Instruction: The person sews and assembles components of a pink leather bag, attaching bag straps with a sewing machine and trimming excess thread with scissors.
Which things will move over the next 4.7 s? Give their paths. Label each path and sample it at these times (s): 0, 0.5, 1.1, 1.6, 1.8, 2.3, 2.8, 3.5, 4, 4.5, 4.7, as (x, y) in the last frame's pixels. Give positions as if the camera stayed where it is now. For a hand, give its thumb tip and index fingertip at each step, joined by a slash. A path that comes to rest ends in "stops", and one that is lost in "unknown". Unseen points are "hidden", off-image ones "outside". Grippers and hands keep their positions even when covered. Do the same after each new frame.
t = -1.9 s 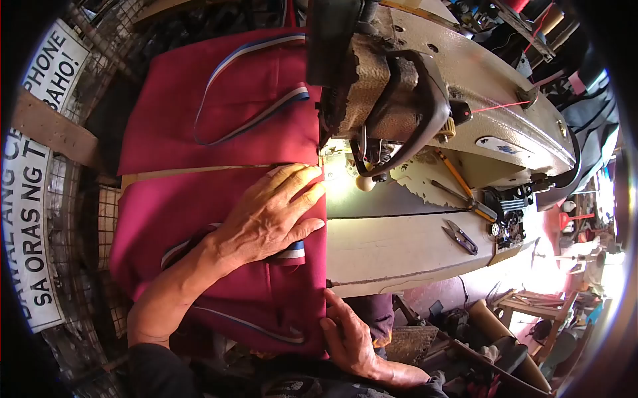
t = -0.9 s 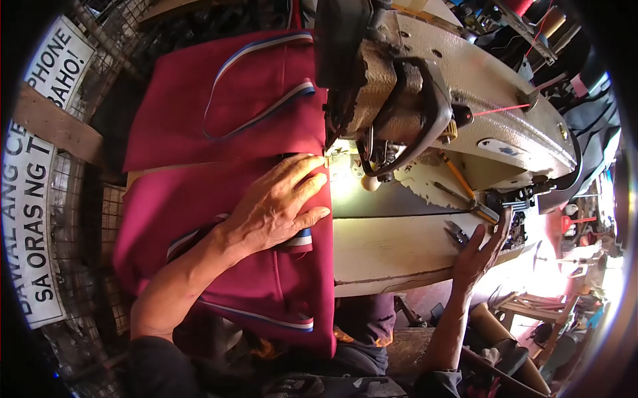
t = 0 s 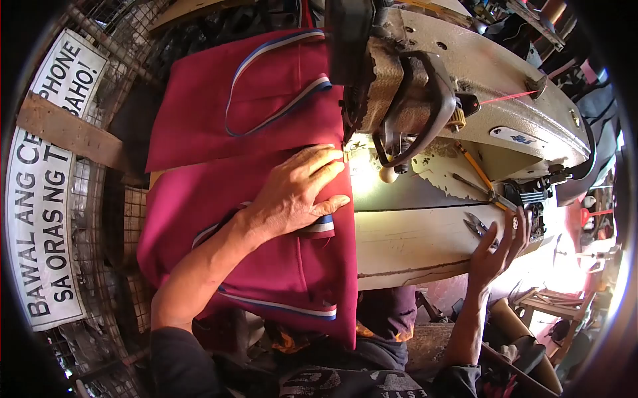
pink bag panel with striped strap: (252, 98) (252, 98) (252, 98) (252, 98) (230, 85) (231, 80) (232, 80) (223, 78) (93, 65) (123, 308) (145, 315)
pink bag panel with striped strap: (254, 247) (254, 241) (252, 231) (258, 222) stops
small thread snips: (478, 229) (478, 229) (478, 229) (478, 229) (461, 217) (364, 106) (367, 107) (452, 213) (464, 233) stops
left hand: (343, 199)/(342, 166) (341, 192)/(340, 157) (333, 170)/(335, 138) (325, 135)/(328, 124) (325, 99)/(336, 79) (321, 95)/(329, 71) (320, 93)/(329, 72) (305, 72)/(310, 58) unknown
right hand: (493, 224)/(506, 207) (366, 240)/(354, 203) (363, 221)/(348, 182) (472, 238)/(479, 210) (469, 223)/(464, 204) (406, 133)/(402, 114) (385, 114)/(379, 96) (443, 209)/(448, 187) (192, 128)/(89, 13) (99, 305)/(94, 297) (102, 299)/(102, 291)

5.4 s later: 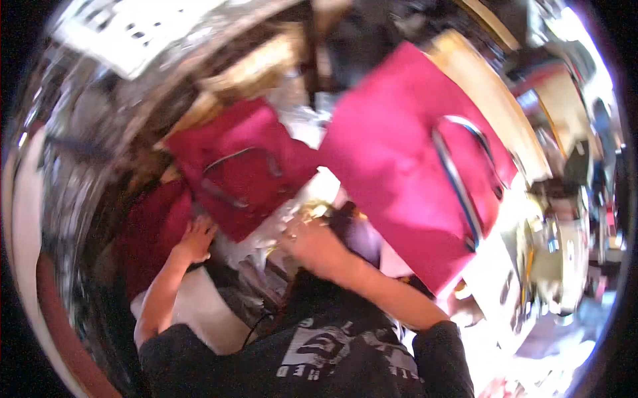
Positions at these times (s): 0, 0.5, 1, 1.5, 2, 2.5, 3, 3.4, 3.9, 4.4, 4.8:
pink bag panel with striped strap: (414, 164) (414, 164) (426, 161) (432, 148) (435, 151) (420, 160) (412, 166) (419, 158) (421, 155) (426, 145) (432, 136)
left hand: (208, 254)/(215, 225) (414, 287)/(433, 285) (453, 283)/(479, 285) (482, 258)/(497, 254) (489, 269)/(506, 270) (486, 276)/(494, 268) (484, 243)/(501, 221) (492, 231)/(507, 209) (482, 236)/(499, 220) (491, 221)/(505, 206) (497, 209)/(512, 196)
right hand: (290, 248)/(276, 231) (426, 316)/(424, 310) (467, 302)/(474, 296) (496, 271)/(506, 256) (498, 275)/(503, 261) (449, 290)/(464, 270) (456, 290)/(470, 269) (471, 274)/(479, 256) (468, 276)/(480, 253) (478, 261)/(490, 237) (488, 250)/(499, 227)

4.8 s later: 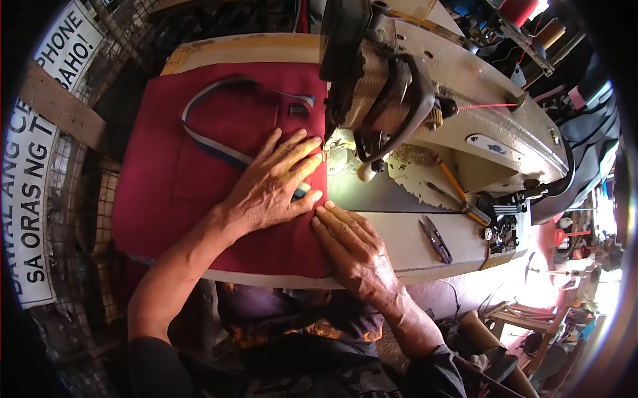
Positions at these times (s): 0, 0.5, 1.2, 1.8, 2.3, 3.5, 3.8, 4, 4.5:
pink bag panel with striped strap: (224, 164) (226, 172) (220, 172) (222, 169) (229, 142) (234, 93) (233, 94) (228, 92) (218, 95)
left hand: (310, 190)/(319, 154) (294, 249)/(313, 236) (295, 279)/(303, 268) (314, 264)/(317, 227) (312, 228)/(317, 189) (315, 148)/(325, 114) (315, 148)/(324, 119) stops
right hand: (331, 253)/(319, 217) (336, 273)/(324, 245) (334, 285)/(326, 262) (334, 293)/(330, 272) (327, 267)/(330, 240) (484, 225)/(504, 210) (487, 227)/(498, 211) (485, 226)/(491, 211) (488, 225)/(506, 215)

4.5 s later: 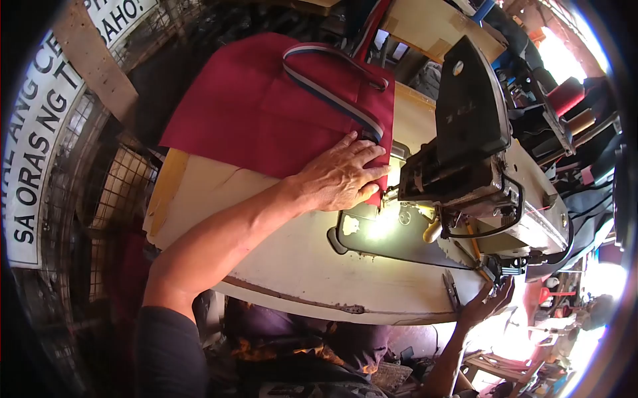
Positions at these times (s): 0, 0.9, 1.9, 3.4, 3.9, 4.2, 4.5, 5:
pink bag panel with striped strap: (284, 111) (354, 128) stops
pink bag panel with striped strap: hidden (125, 379) (125, 376) (98, 146) (264, 185) (264, 197) (246, 227) (228, 254)
left hand: (376, 191)/(385, 170) (214, 342)/(208, 327) (154, 366)/(148, 359) unknown
right hand: (494, 283)/(510, 276) (405, 271)/(411, 259) (390, 267)/(390, 252) (233, 253)/(177, 159) (329, 319)/(325, 300) (313, 328)/(297, 309) (305, 351)/(287, 339) (327, 246)/(347, 216)

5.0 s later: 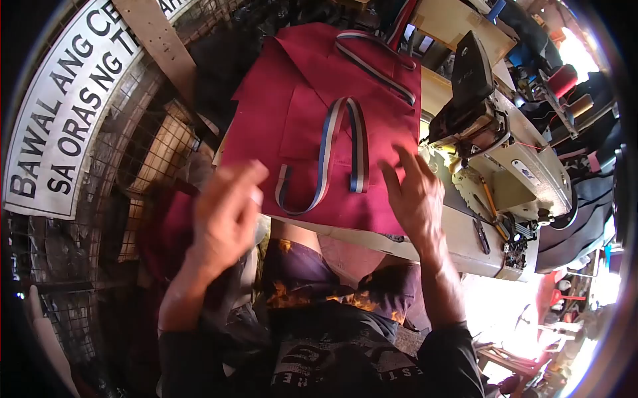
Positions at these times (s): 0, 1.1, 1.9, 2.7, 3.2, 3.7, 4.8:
pink bag panel with striped strap: (324, 149) (318, 121) (308, 129) (303, 109) (315, 114) (315, 131) (320, 130)
left hand: (255, 193)/(259, 166) (376, 84)/(366, 85) (228, 129)/(232, 112) (290, 163)/(298, 155) (302, 182)/(316, 172) (291, 210)/(301, 195) (271, 198)/(286, 183)
right hand: (382, 167)/(396, 146) (390, 168)/(426, 132) (348, 220)/(353, 192) (321, 228)/(304, 195) (349, 177)/(344, 158) (363, 216)/(356, 190) (361, 205)/(354, 184)

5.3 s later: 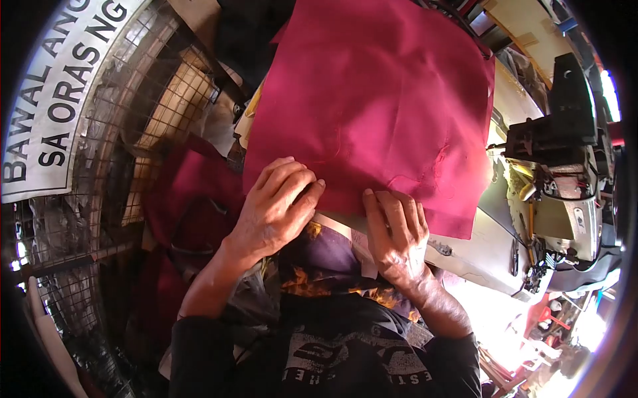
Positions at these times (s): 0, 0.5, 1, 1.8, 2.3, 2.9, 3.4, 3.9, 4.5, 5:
pink bag panel with striped strap: (371, 114) (369, 113) (371, 108) (376, 102) (369, 86) (355, 85) (354, 84) (352, 89) (353, 89) (357, 82)
left hand: (305, 204)/(321, 184) (311, 198)/(326, 180) (322, 193)/(324, 173) (329, 173)/(321, 158) (242, 157)/(248, 140) (243, 162)/(244, 148) (242, 159)/(240, 145) (245, 159)/(245, 148) (245, 158)/(241, 145) (247, 151)/(236, 142)
right hand: (374, 222)/(373, 191) (367, 217)/(363, 188) (365, 189)/(367, 171) (334, 225)/(330, 188) (295, 216)/(323, 171) (321, 203)/(325, 183) (306, 215)/(330, 184) (311, 216)/(321, 194) (310, 216)/(325, 193) (320, 199)/(323, 173)

